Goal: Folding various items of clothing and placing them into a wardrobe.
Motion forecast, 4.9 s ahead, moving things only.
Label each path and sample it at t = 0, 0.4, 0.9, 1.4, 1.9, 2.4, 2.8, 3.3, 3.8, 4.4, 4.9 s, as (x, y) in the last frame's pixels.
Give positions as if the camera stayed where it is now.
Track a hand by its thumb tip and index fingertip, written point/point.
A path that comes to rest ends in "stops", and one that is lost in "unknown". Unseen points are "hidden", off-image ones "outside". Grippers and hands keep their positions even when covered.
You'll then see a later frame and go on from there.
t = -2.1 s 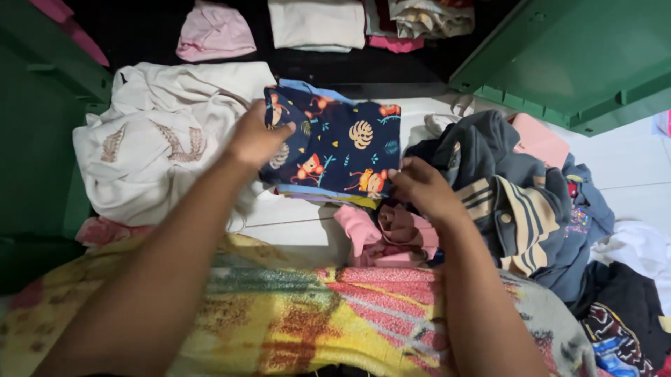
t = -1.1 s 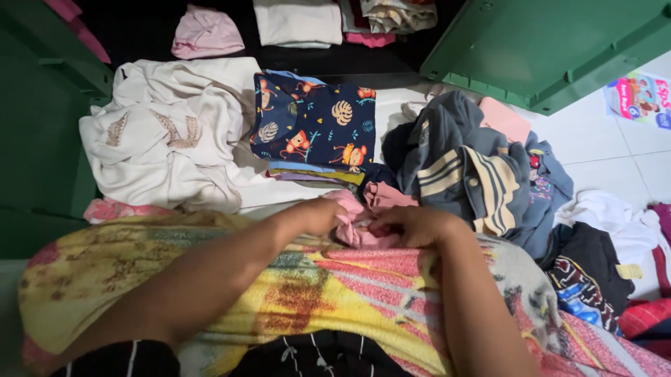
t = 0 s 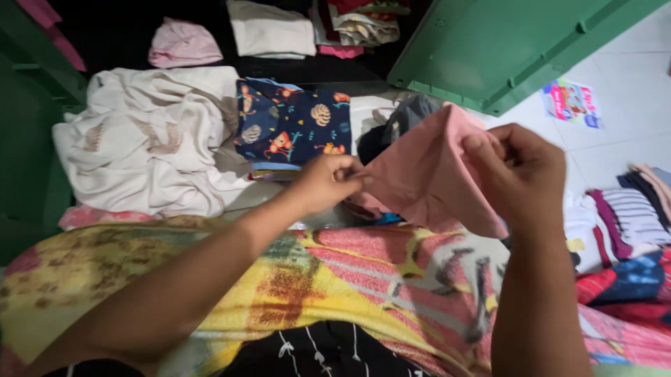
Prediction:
pink teddy bear shirt: (432, 176) (449, 263) (444, 276) (473, 280) (498, 278) (516, 272) (465, 284) (456, 281) (417, 201) (309, 94) (315, 96)
left hand: (368, 184)/(369, 177) (402, 203)/(393, 211) (387, 254)/(391, 237) (430, 296)/(467, 277) (420, 305)/(459, 272) (460, 317)/(481, 298) (430, 269)/(437, 258) (420, 238)/(390, 222) (352, 130)/(416, 158) (268, 112)/(268, 97) (337, 142)/(336, 110)
right hand: (477, 138)/(479, 148) (524, 215)/(531, 209) (438, 283)/(465, 243) (522, 263)/(497, 262) (595, 264)/(577, 254) (653, 301)/(629, 289) (496, 274)/(503, 238) (489, 252)/(472, 255) (481, 201)/(448, 179) (349, 120)/(364, 95) (365, 137)/(385, 108)

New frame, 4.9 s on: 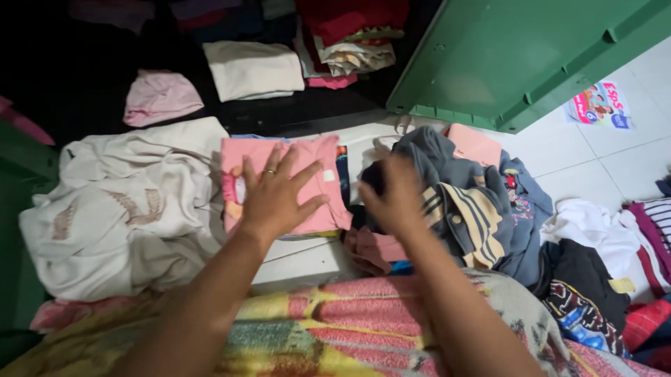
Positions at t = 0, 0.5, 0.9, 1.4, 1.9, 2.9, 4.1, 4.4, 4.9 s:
blue-gray jacket with cream stripes: (456, 199) (467, 194) (601, 202) (573, 248) stops
dusty pink long-sleeve shirt with heart: (374, 249) (374, 249) (374, 249) (395, 247) (418, 230) (348, 270) (483, 232) (464, 347) (482, 340)
left hand: (325, 201)/(319, 164) (321, 203)/(313, 161) (320, 201)/(315, 167) (338, 236)/(350, 218) (354, 263)/(362, 252) (298, 170)/(316, 179) (366, 200)/(368, 195) outside/(386, 349) (381, 290)/(388, 287)
right hand: (357, 189)/(376, 155) (482, 179)/(499, 167) outside (440, 237)/(451, 217) (448, 205)/(459, 200) (460, 356)/(452, 332) (572, 245)/(581, 221) (567, 364)/(547, 313) (582, 349)/(577, 344)

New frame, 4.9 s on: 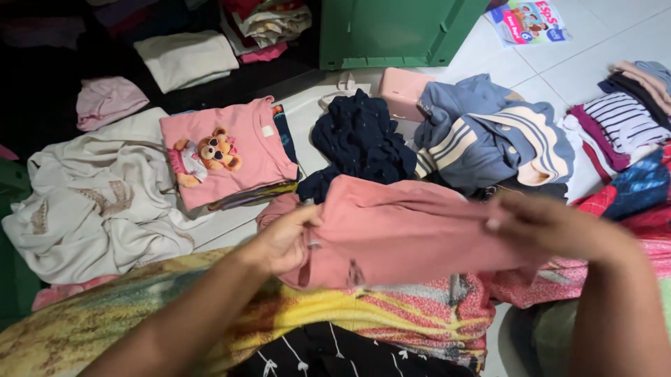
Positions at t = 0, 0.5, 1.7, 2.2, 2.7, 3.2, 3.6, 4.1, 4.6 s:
dusty pink long-sleeve shirt with heart: (404, 236) (380, 232) (389, 239) (386, 243) (355, 231) (383, 234) (391, 241) (388, 245) (382, 246)
left hand: (321, 219)/(329, 217) (305, 233)/(321, 236) (313, 289)/(304, 303) (298, 296)/(290, 255) (362, 303)/(384, 268) (361, 297)/(377, 275) (340, 262)/(356, 236) (343, 266)/(351, 254) (364, 299)/(343, 282)
right hand: (491, 227)/(490, 226) (488, 160)/(489, 129) (489, 209)/(483, 221) (469, 203)/(470, 195) (376, 159)/(370, 154) (523, 176)/(508, 173) (538, 204)/(518, 197) (590, 213)/(580, 201) (576, 196)/(566, 177)

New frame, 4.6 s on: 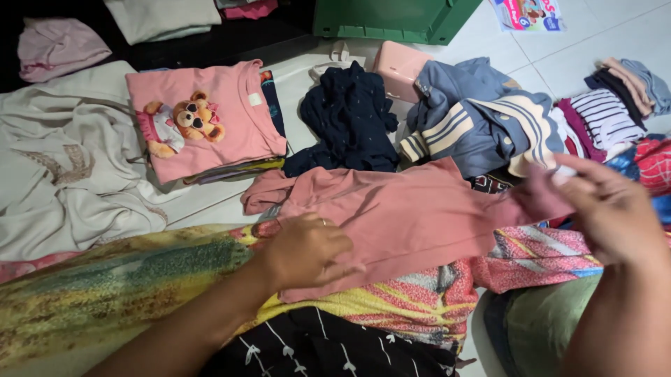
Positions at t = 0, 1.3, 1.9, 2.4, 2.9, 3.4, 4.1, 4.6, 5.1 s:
dusty pink long-sleeve shirt with heart: (388, 225) (383, 231) (375, 214) (374, 235) (366, 236) (373, 237) (377, 233) (389, 230) (399, 237)
left hand: (359, 277)/(336, 259) (324, 200)/(313, 206) (288, 167)/(299, 160) (302, 260)/(285, 251) (291, 256)/(283, 251) (296, 243)/(314, 207) (288, 250)/(288, 236) (385, 248)/(373, 228) (395, 243)/(387, 224)
right hand: (579, 181)/(569, 162) (484, 177)/(468, 183) (472, 141)/(470, 135) (457, 146)/(450, 135) (296, 173)/(295, 166) (325, 360)/(306, 330) (478, 194)/(472, 184) (477, 168)/(474, 172) (550, 197)/(513, 182)

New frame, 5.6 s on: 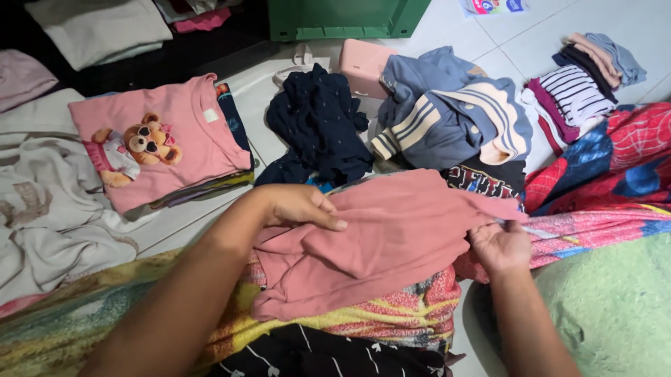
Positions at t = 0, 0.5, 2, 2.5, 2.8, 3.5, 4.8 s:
dusty pink long-sleeve shirt with heart: (372, 241) (368, 241) (337, 247) (327, 260) (340, 249) (292, 302) outside
left hand: (341, 227)/(336, 233) (338, 229)/(333, 234) (402, 291)/(393, 224) (402, 286)/(392, 220) (407, 291)/(399, 223) (335, 213)/(368, 220) (147, 152)/(156, 155)
right hand: (513, 207)/(497, 199) (520, 188)/(513, 187) (438, 207)/(450, 184) (434, 200)/(462, 173) (459, 204)/(466, 174) (419, 214)/(415, 177) (110, 56)/(99, 29)

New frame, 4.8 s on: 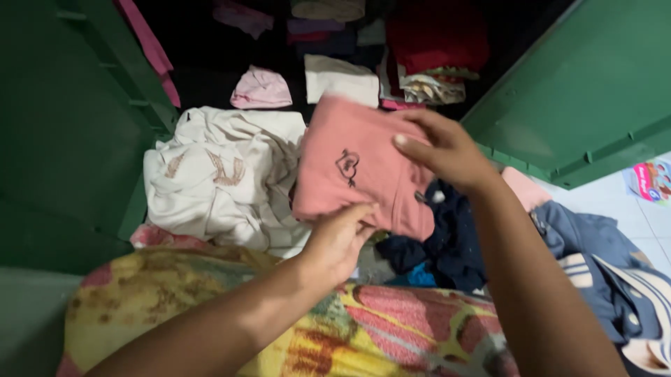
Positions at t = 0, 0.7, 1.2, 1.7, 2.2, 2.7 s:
dusty pink long-sleeve shirt with heart: (362, 168) (358, 170) (363, 176) (390, 157) (408, 160) (408, 160)
dark navy dotted garment: (446, 241) (446, 241) (446, 241) (446, 241) (465, 208) (447, 252)
stack of folded multicolored clothes: (351, 227) (351, 227) (356, 228) (382, 206) stops
left hand: (367, 205)/(367, 209) (346, 162)/(320, 146) (338, 150)/(342, 160) (359, 131)/(363, 141) (403, 165)/(392, 132) (437, 199)/(453, 179)
right hand: (399, 143)/(396, 122) (392, 160)/(403, 146) (400, 184)/(399, 189) (448, 162)/(427, 168) (504, 185)/(508, 183) (592, 223)/(596, 216)

